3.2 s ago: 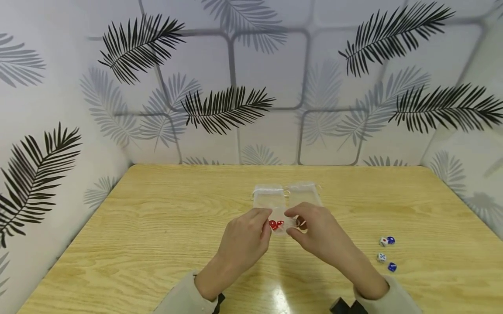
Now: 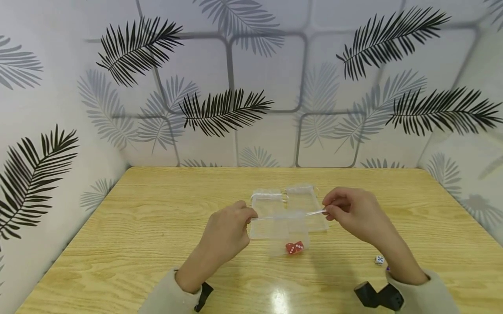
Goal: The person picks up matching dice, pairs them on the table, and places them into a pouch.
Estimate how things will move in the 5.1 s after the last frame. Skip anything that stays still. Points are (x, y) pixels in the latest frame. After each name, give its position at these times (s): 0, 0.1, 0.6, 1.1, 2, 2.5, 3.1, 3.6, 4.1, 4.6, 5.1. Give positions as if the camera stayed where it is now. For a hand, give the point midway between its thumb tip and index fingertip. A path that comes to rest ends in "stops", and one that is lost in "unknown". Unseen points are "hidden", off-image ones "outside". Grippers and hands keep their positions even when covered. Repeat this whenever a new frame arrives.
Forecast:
red die: (299, 247) (296, 247) (283, 240) (261, 237) (233, 230) (234, 230) (235, 228) (231, 229) stops
red die: (291, 249) (288, 248) (275, 240) (253, 237) (225, 230) stops
sheer white drawstring pouch: (288, 235) (289, 234) (276, 228) (240, 224) (215, 206) (224, 204) (226, 204) (224, 203) (223, 211) stops
left hand: (252, 216) (250, 214) (237, 207) (218, 198) (198, 192) (209, 197) (218, 210) (215, 211) (212, 200) (245, 196) (266, 221)
right hand: (320, 204) (323, 203) (325, 201) (301, 198) (264, 186) (253, 198) (237, 222) (233, 222) (235, 220) (261, 224) (304, 239)

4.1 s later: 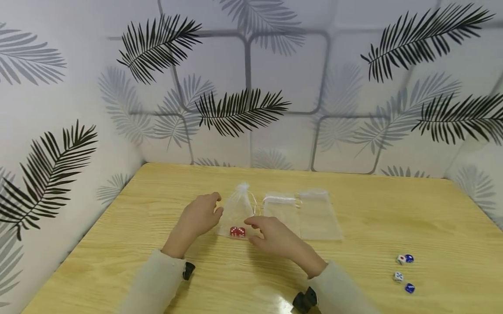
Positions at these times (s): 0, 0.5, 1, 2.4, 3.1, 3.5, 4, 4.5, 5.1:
blue die: (409, 288) (409, 288) (409, 288) (408, 287) (402, 285) (396, 286) (387, 286) (370, 289) (329, 288)
left hand: (224, 201) (258, 199) (279, 226) (278, 248) (275, 242) (272, 238) (273, 238) (266, 235) (268, 232)
right hand: (247, 223) (274, 229) (319, 248) (396, 280) (391, 277) (386, 276) (377, 278) (360, 281) (322, 284)

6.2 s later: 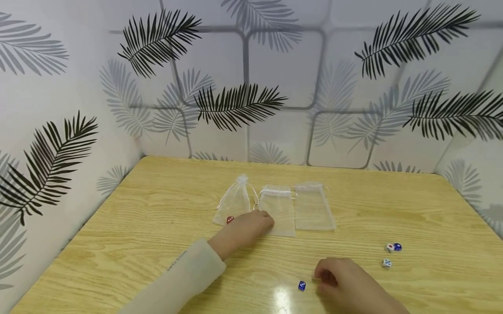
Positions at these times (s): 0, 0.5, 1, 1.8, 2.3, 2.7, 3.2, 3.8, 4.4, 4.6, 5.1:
blue die: (398, 247) (398, 247) (398, 247) (398, 247) (397, 251) (400, 250) (382, 248) (342, 266) (325, 278) (320, 283) (315, 289)
left hand: (266, 224) (266, 218) (266, 217) (265, 218) (265, 218) (265, 218) (266, 218) (266, 217) (266, 214) stops
right hand: (311, 275) (360, 255) (383, 260) (387, 245) (385, 244) (387, 244) (371, 244) (335, 261) (319, 273) (314, 277) (310, 282)

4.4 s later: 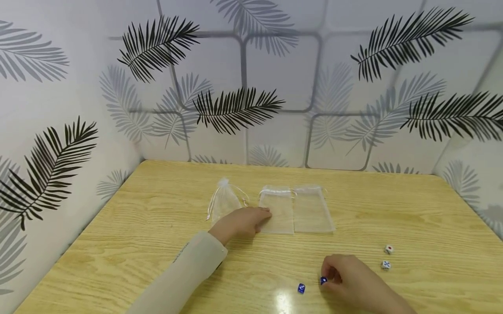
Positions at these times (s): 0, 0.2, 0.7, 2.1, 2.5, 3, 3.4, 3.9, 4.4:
sheer white drawstring pouch: (277, 210) (277, 210) (276, 210) (276, 223) (286, 232) (296, 229) (301, 225) (307, 221) (302, 222)
blue die: (324, 280) (319, 285) (314, 291) stops
left hand: (265, 216) (266, 216) (265, 215) (262, 222) (269, 223) (275, 226) (285, 229) (279, 218) (275, 198)
right hand: (318, 275) (313, 279) (309, 284) (309, 225) (302, 217) (301, 205) (308, 196) (312, 192) (308, 195)

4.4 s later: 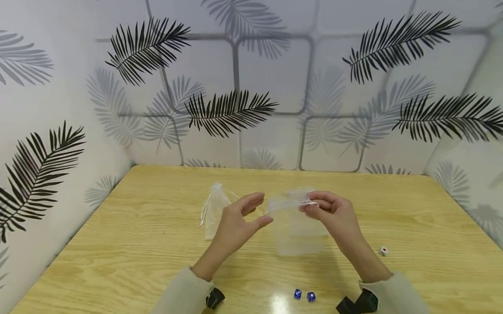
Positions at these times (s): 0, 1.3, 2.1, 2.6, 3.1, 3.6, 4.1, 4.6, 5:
sheer white drawstring pouch: (297, 226) (281, 229) (284, 224) (281, 222) (278, 221) (277, 220) (278, 220) (275, 218) (274, 217)
left hand: (269, 202) (276, 214) (280, 212) (275, 212) (270, 211) (269, 212) (270, 212) (268, 211) (267, 210)
right hand: (302, 198) (294, 206) (288, 210) (283, 213) (281, 213) (284, 219) (301, 249) (302, 278) (301, 282)

